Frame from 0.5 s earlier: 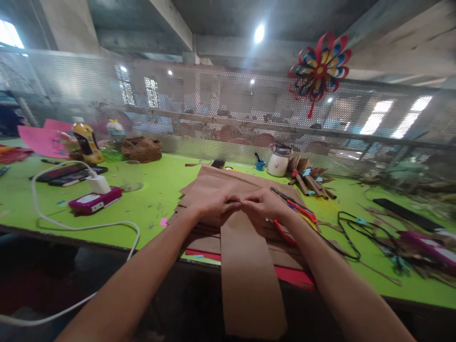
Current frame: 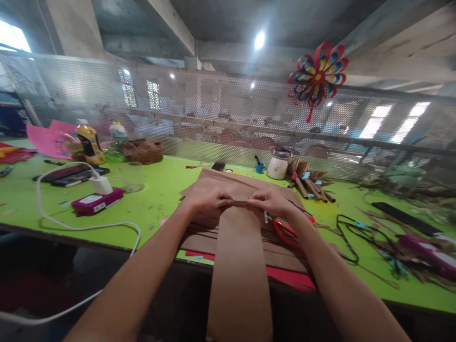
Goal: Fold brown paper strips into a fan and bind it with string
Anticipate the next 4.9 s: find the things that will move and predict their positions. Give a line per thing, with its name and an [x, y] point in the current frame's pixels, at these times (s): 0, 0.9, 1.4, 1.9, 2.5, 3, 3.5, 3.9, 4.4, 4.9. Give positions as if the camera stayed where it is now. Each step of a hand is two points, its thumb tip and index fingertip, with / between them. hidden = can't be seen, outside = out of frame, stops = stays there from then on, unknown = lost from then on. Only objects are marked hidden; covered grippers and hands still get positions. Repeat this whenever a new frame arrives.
brown paper strip: [240, 266] [241, 247] [238, 244] [232, 238] [226, 280] [227, 280] [227, 280] [234, 282] [260, 265] [246, 272]
left hand: [234, 204]/[229, 211] [237, 199]/[228, 211] [238, 207]/[240, 210] [234, 209]/[234, 210] [228, 214]/[229, 214] [221, 214]/[227, 215] [225, 215]/[225, 215] [230, 213]/[227, 216] unknown
right hand: [248, 204]/[252, 212] [255, 198]/[245, 185] [245, 202]/[240, 203] [242, 210]/[240, 214] [243, 216]/[241, 218] [251, 218]/[244, 218] [244, 221]/[245, 222] [243, 218]/[244, 220] [248, 204]/[245, 206] [245, 209]/[238, 202]

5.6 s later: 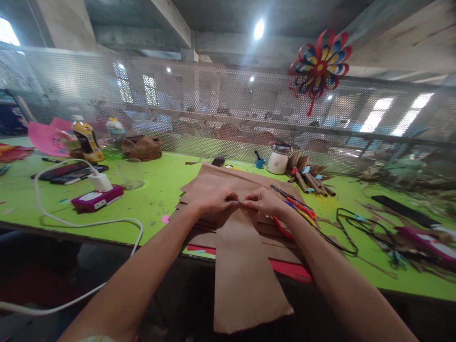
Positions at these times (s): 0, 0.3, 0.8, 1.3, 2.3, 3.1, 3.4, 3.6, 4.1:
brown paper strip: [245, 264] [241, 265] [235, 268] [241, 260] [236, 255] [236, 249] [233, 253] [232, 252] [243, 263]
left hand: [239, 205]/[236, 209] [239, 205]/[237, 209] [240, 203]/[235, 208] [240, 202]/[234, 208] [237, 193]/[225, 203] [231, 186]/[226, 196] [241, 197]/[245, 200] [240, 199]/[243, 205] [236, 205]/[237, 207]
right hand: [241, 205]/[247, 213] [242, 205]/[244, 212] [240, 206]/[244, 213] [242, 203]/[248, 210] [250, 197]/[257, 206] [259, 181]/[252, 187] [248, 205]/[239, 195] [247, 197]/[241, 200] [241, 205]/[239, 208]

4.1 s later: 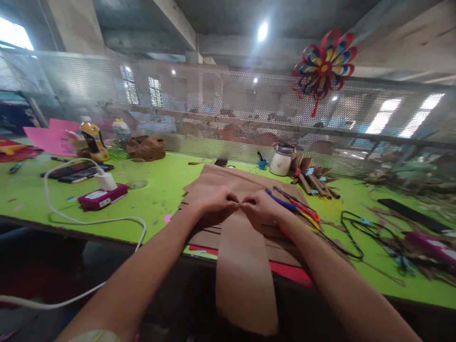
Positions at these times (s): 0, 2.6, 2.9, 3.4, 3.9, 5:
brown paper strip: [244, 264] [247, 250] [251, 255] [239, 253] [241, 256] [254, 257]
right hand: [242, 206]/[240, 209] [248, 199]/[246, 200] [248, 200]/[246, 201] [244, 203]/[242, 202] [247, 201]/[249, 208] [247, 203]/[253, 211]

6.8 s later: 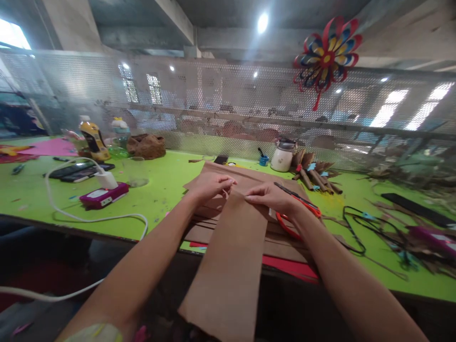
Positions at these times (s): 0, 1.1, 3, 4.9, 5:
brown paper strip: [231, 258] [237, 253] [241, 252] stops
right hand: [246, 200]/[242, 204] [249, 210]/[247, 210] [247, 202]/[245, 201] [245, 199]/[242, 204] [244, 199]/[241, 203]

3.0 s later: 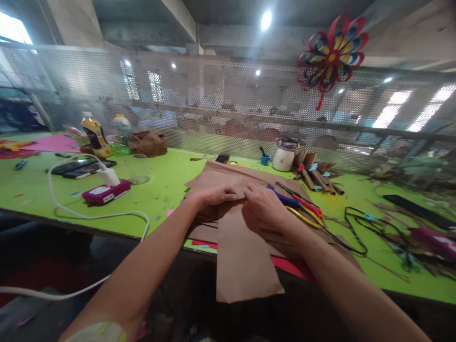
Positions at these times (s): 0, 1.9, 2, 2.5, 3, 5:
brown paper strip: [243, 250] [246, 248] [244, 247] [248, 255] [251, 248] [225, 247]
left hand: [242, 199]/[235, 207] [246, 201]/[247, 202] [245, 199]/[246, 200] [243, 202]/[238, 207] [242, 198]/[232, 206] [240, 192]/[242, 194]
right hand: [249, 200]/[247, 200] [247, 198]/[244, 202] [246, 197]/[243, 202] [250, 200]/[251, 207] [254, 196]/[262, 207] [246, 201]/[244, 204]

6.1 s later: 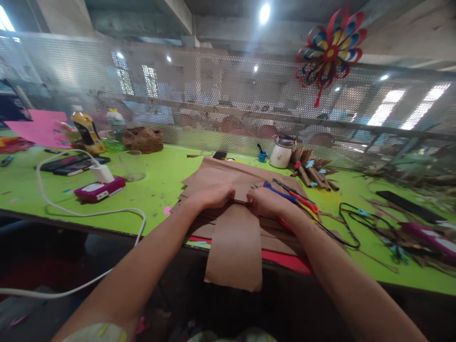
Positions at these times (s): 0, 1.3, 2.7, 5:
brown paper strip: [236, 244] [259, 235] [262, 228] [254, 220]
right hand: [252, 207]/[250, 206] [251, 191]/[248, 191] [255, 180]/[252, 174] [265, 170]/[255, 167]

